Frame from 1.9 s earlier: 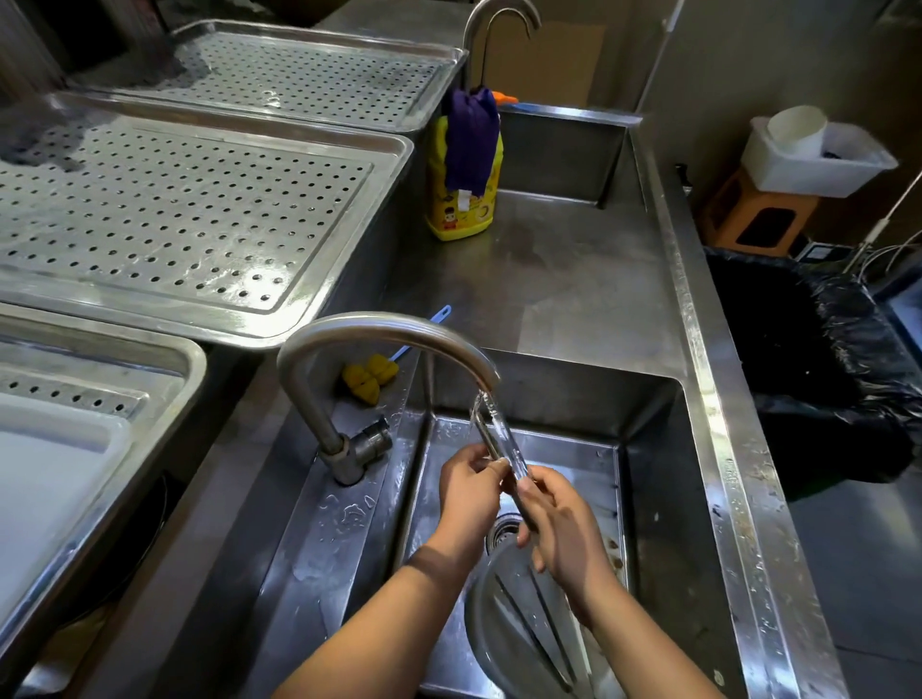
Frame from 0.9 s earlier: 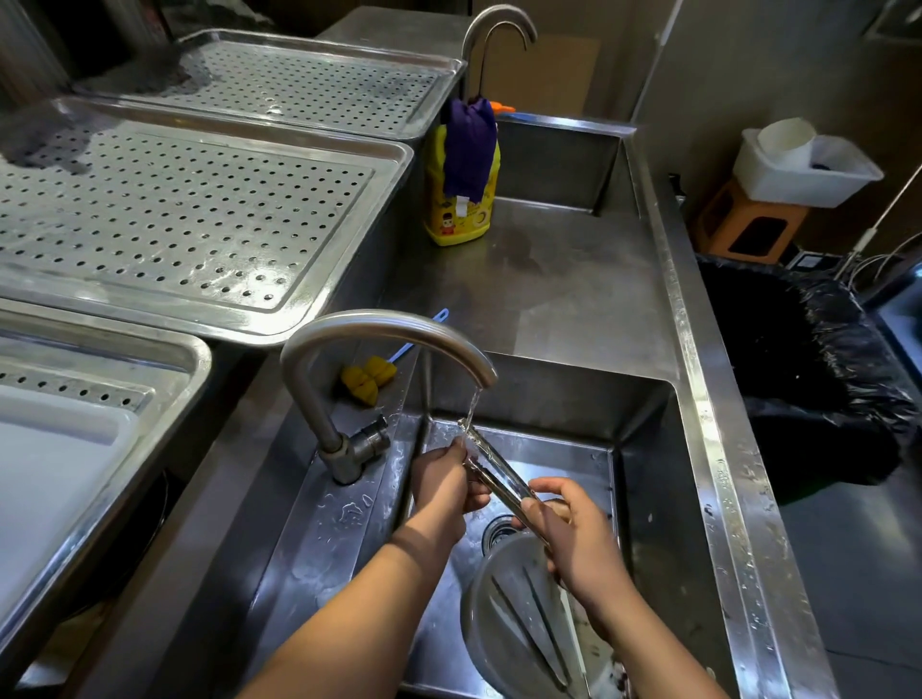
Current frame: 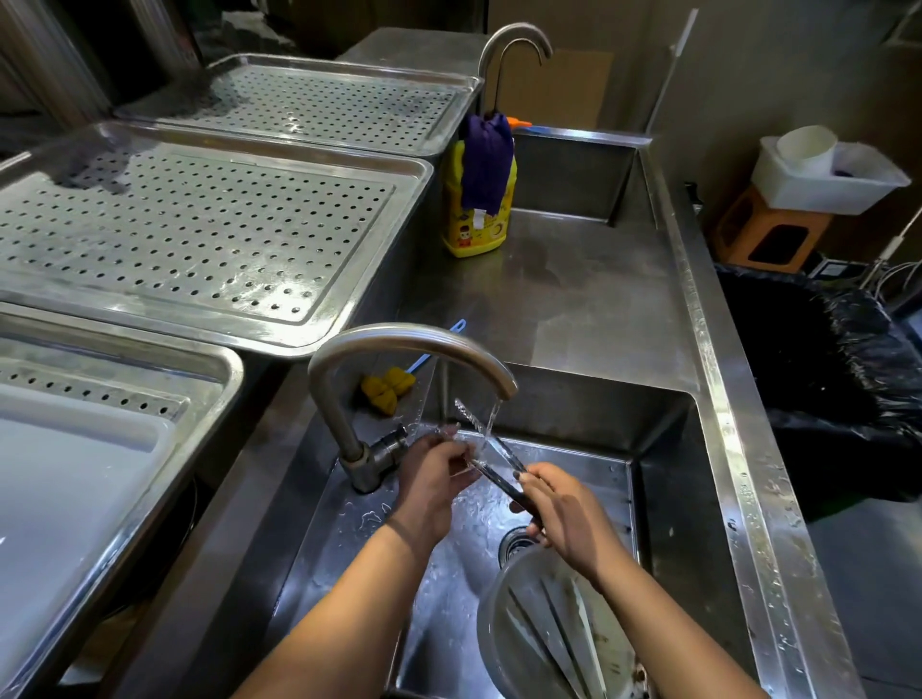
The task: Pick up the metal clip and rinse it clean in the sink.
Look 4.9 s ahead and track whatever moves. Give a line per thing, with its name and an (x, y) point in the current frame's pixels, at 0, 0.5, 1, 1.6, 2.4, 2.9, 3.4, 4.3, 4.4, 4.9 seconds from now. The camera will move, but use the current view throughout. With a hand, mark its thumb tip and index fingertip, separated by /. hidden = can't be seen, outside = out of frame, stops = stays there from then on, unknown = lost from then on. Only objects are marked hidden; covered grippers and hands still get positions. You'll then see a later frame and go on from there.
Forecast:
metal tongs: (500, 468) (456, 431) (455, 436) (529, 475) (559, 581) (562, 628) (558, 627) (563, 640) stops
left hand: (467, 446)/(466, 429) (432, 410)/(432, 398) (430, 405)/(431, 403) (482, 437)/(487, 435) (393, 564)/(389, 522) (388, 563)/(387, 516) (384, 560)/(385, 513) (379, 564)/(377, 518) stops
right hand: (517, 471)/(515, 489) (452, 431)/(458, 458) (456, 424)/(454, 427) (516, 505)/(536, 464) (553, 597)/(563, 605) (545, 623)/(575, 627) (534, 594)/(541, 587) (404, 428)/(408, 441) (399, 428)/(400, 438) (393, 425)/(396, 433)

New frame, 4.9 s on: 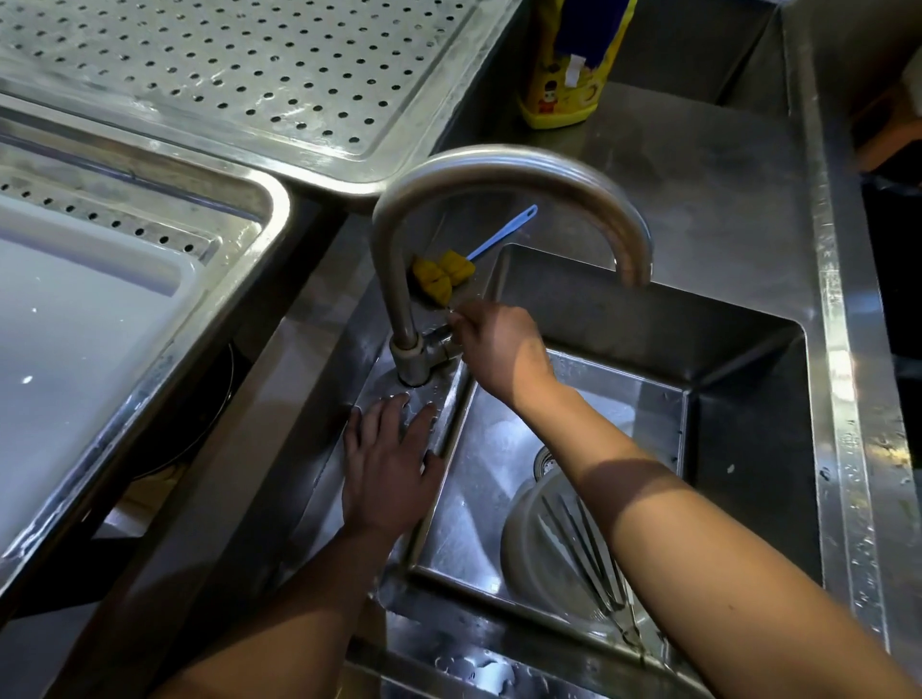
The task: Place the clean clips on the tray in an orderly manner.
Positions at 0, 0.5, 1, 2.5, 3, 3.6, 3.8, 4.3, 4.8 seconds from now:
metal tongs: (591, 552) (591, 552) (599, 551) (565, 542) (575, 516) (569, 470) (556, 464) (551, 472) (269, 564)
metal tongs: (578, 559) (578, 559) (586, 547) (559, 540) (570, 511) (556, 473) (542, 466) (523, 483) (143, 650)
white-tipped tongs: (618, 574) (618, 574) (618, 574) (623, 557) (637, 548) (663, 518) (669, 518) (740, 558) (674, 588)
left hand: (423, 458)/(424, 412) (432, 465)/(430, 415) (615, 550)/(595, 554) (565, 552)/(573, 548) (573, 520)/(585, 514) (597, 511)/(578, 480) (582, 514)/(560, 476) (562, 559)/(540, 508) outside
right hand: (456, 312)/(455, 324) (646, 540)/(639, 546) (649, 573)/(639, 560) (619, 553)/(628, 539) (627, 526)/(639, 543) (636, 545)/(670, 516) (637, 542)/(679, 522) (687, 582)/(742, 567) (599, 667)/(710, 527)

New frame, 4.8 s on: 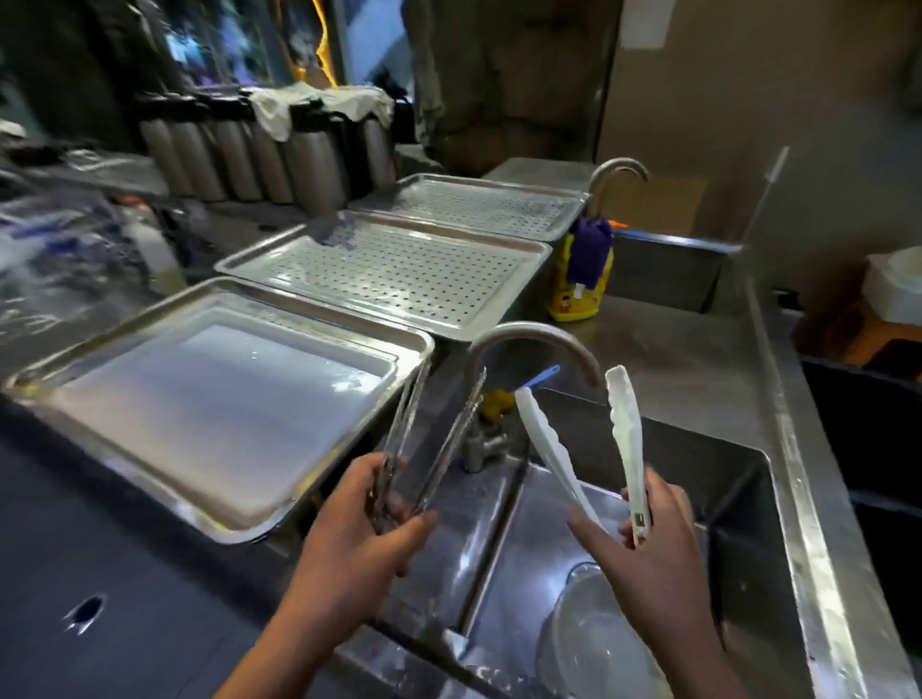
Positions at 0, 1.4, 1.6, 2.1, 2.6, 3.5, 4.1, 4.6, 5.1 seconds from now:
metal tongs: (426, 476) (181, 351) (176, 363) (187, 373) (188, 372) (211, 393) stops
metal tongs: (399, 468) (171, 346) (170, 357) (182, 366) (184, 366) (165, 361) (163, 365) (172, 368) (159, 364)
white-tipped tongs: (598, 476) (286, 381) (278, 399) (286, 415) (248, 379) (242, 401) stops
left hand: (431, 519)/(411, 473) (182, 366)/(183, 341) (174, 375)/(178, 357) (184, 382)/(201, 352) (194, 362)/(201, 361) (163, 343)/(183, 322) (164, 382)/(168, 368) (174, 386)/(183, 361) (160, 371)/(177, 337)
right hand: (570, 517)/(620, 466) (247, 400)/(325, 365) (234, 407)/(317, 391) (235, 409)/(316, 417) (207, 370)/(259, 365) (222, 387)/(247, 369) (200, 377)/(239, 388) stops

